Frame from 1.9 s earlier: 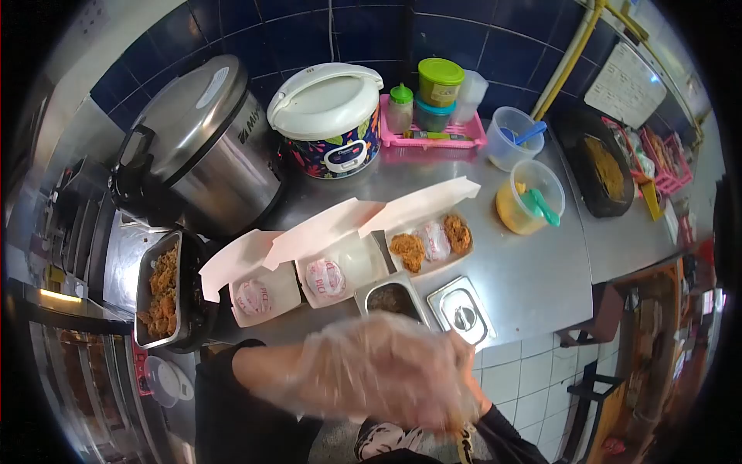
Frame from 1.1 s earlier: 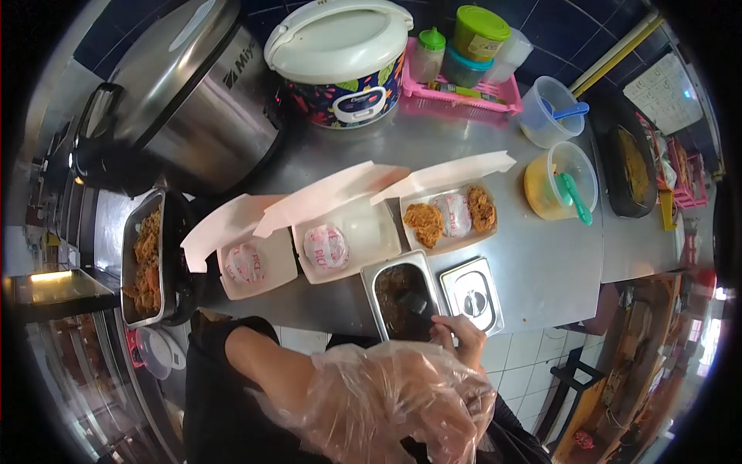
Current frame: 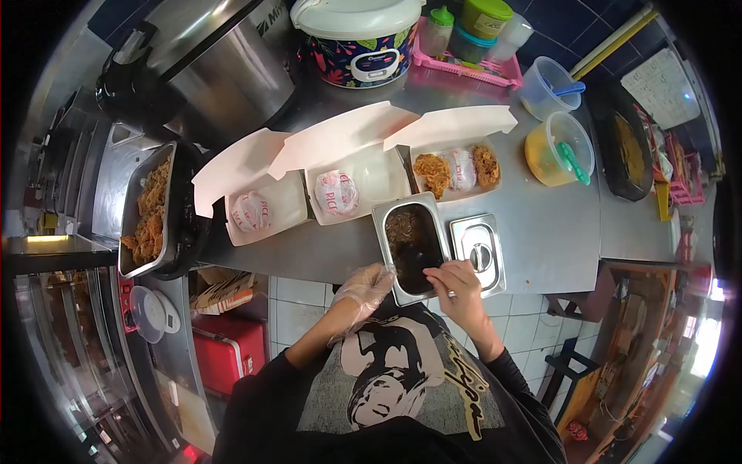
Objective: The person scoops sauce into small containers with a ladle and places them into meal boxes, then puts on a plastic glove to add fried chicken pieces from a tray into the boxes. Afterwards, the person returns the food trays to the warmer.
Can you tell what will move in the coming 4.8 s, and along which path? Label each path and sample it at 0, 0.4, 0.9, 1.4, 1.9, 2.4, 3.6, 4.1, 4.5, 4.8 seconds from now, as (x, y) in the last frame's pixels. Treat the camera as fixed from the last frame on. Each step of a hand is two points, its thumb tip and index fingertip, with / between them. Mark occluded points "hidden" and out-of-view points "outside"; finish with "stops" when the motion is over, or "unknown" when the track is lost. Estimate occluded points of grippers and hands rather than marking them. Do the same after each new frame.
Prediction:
black ladle: (417, 262) (417, 269) (411, 269) (416, 264) (415, 271) (415, 265) (431, 277) (443, 261) (427, 230) (426, 226)
left hand: (392, 277)/(384, 280) (392, 275)/(391, 282) (392, 274)/(390, 283) (392, 274)/(393, 281) (393, 274)/(394, 279) (392, 274)/(393, 281) (408, 275)/(405, 282) (409, 277)/(404, 285) (403, 280)/(398, 285) (403, 284)/(399, 290)
right hand: (435, 279)/(433, 273) (429, 283)/(428, 278) (428, 279)/(424, 276) (433, 277)/(428, 276) (433, 278)/(429, 275) (435, 278)/(432, 275) (461, 293)/(453, 290) (486, 269)/(476, 265) (468, 222)/(459, 222) (467, 208)/(460, 212)

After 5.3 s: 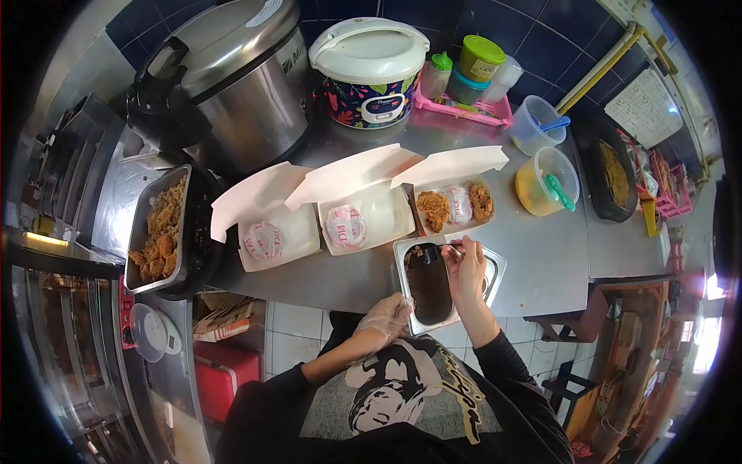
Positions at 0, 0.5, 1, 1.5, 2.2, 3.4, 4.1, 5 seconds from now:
black ladle: (431, 253) (434, 261) (442, 260) (430, 197) (387, 212) (380, 214) (427, 257) (424, 284)
left hand: (410, 307)/(406, 311) (409, 306)/(409, 309) (407, 306)/(408, 308) (405, 307)/(403, 312) (404, 308)/(402, 310) (403, 308)/(402, 311) (402, 303)/(399, 310) (395, 305)/(390, 308)
right hand: (468, 237)/(461, 243) (474, 255)/(460, 256) (493, 257)/(477, 257) (485, 195)/(468, 194) (407, 199)/(400, 203) (401, 218)/(395, 214) (466, 250)/(457, 249) (431, 300)/(430, 294)

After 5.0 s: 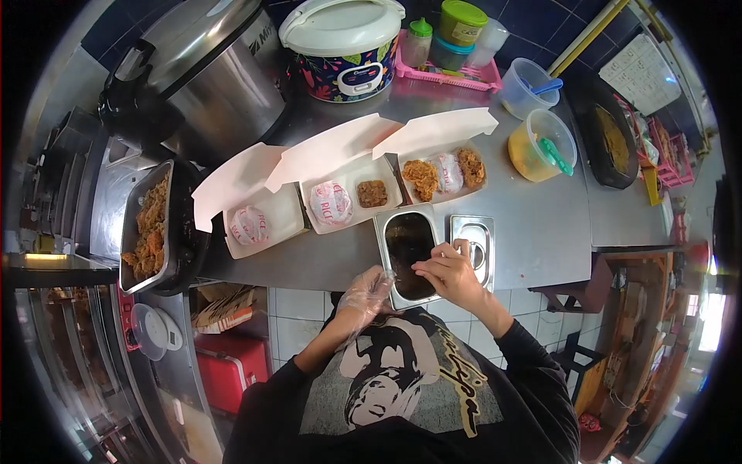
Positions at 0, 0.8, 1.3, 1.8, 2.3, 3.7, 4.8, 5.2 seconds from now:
black ladle: (413, 258) (416, 272) (405, 259) (413, 266) (422, 251) (415, 239) (424, 243) (442, 240)
small steel sauce pan: (410, 255) (415, 256) (416, 256) (417, 257) (415, 258) (409, 261) (406, 289) (406, 289)
small clear sauce container: (284, 215) (284, 215) (284, 215) (284, 215) (284, 215) (284, 215) (281, 213) (305, 254)
left hand: (386, 282)/(382, 285) (389, 281)/(386, 286) (390, 281)/(389, 285) (400, 281)/(398, 284) (393, 285)/(393, 286) (392, 285)/(389, 289) (258, 203)/(254, 203) (285, 240)/(291, 218)
right hand: (421, 275)/(420, 268) (439, 258)/(434, 257) (423, 266)/(414, 265) (442, 268)/(429, 268) (468, 248)/(454, 248) (458, 240)/(444, 240) (475, 242)/(461, 241) (501, 235)/(485, 236)

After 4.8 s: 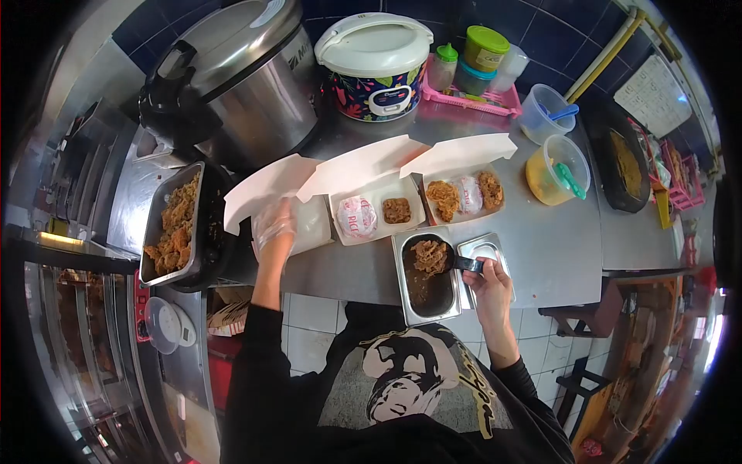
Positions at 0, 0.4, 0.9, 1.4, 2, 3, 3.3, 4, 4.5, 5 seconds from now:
black ladle: (444, 259) (463, 256) (459, 254) (439, 269) (443, 272) (443, 249) (434, 261) (426, 281) (428, 281) (461, 268)
small clear sauce container: (308, 223) (332, 262) (426, 272) (430, 263) (434, 261) (411, 265) (353, 254) (341, 252) (347, 252) (394, 265)
left hand: (288, 211)/(283, 211) (318, 246)/(322, 227) (413, 244)/(421, 241) (416, 244)/(433, 243) (421, 243)/(431, 240) (390, 243)/(402, 240) (329, 240)/(340, 231) (315, 243)/(324, 231) (322, 242)/(332, 231) (371, 247)/(384, 240)
right hand: (491, 259)/(479, 259) (516, 253)/(501, 254) (517, 243)/(500, 245) (472, 301)/(468, 294) (494, 295)/(484, 288) (490, 278)/(485, 271) (451, 278)/(453, 271) (442, 285)/(441, 281) (447, 298)/(447, 290) (512, 281)/(502, 275)

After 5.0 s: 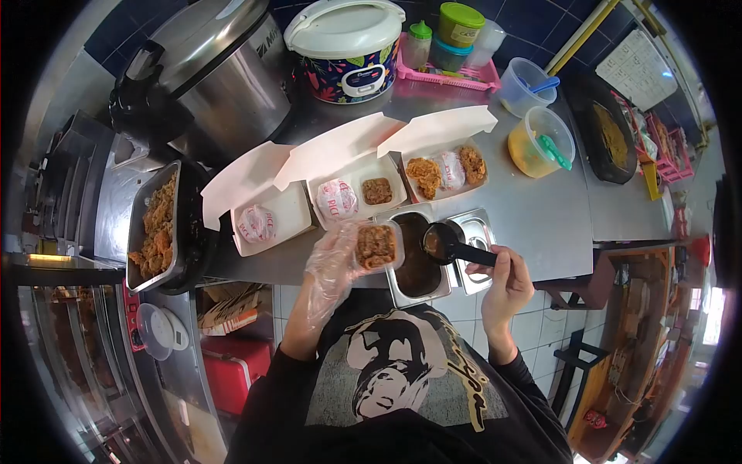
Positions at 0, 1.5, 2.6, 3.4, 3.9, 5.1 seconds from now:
black ladle: (448, 245) (418, 256) hidden hidden hidden hidden
small steel sauce pan: (416, 258) (416, 258) (412, 263) outside outside outside
steel pan lid: (474, 249) (473, 249) (411, 258) (152, 463) outside outside
small clear sauce container: (377, 246) (293, 212) stops
left hand: (351, 229)/(364, 222) (275, 199)/(278, 200) (398, 273)/(383, 259) (156, 463)/(153, 463) (166, 458)/(161, 463) (162, 459)/outside
right hand: (500, 254)/(490, 249) (481, 247)/(483, 240) (436, 255)/(446, 247) (147, 455)/(144, 451) outside (135, 457)/(137, 456)

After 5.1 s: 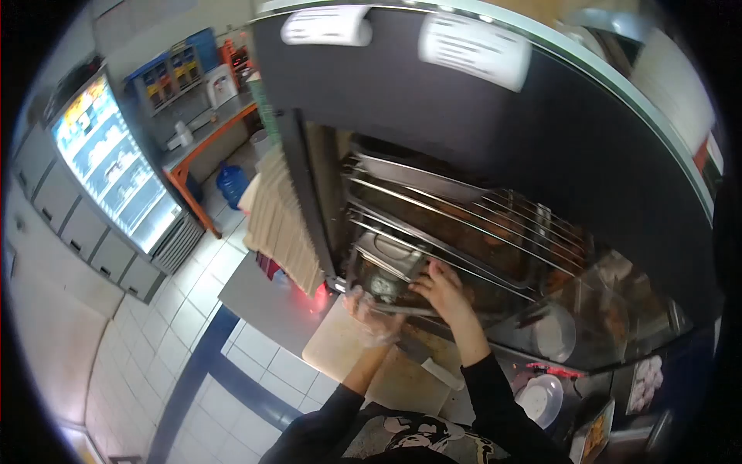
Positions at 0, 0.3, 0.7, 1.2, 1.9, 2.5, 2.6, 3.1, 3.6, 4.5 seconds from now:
handful of fried chicken pieces: hidden hidden hidden hidden (609, 443) (622, 409) (621, 408) (619, 426) (600, 440) (627, 449)
left hand: (398, 308)/(370, 299) (414, 279)/(384, 265) (516, 356)/(509, 345) (608, 448)/(611, 449) (607, 444)/(608, 444) (624, 410)/(622, 410) (622, 409)/(620, 409) (619, 431)/(615, 432) (601, 440)/(601, 443) (631, 444)/(629, 447)
right hand: (432, 266)/(424, 261) (463, 376)/(458, 369) (523, 462)/(522, 457) outside outside outside outside outside outside outside

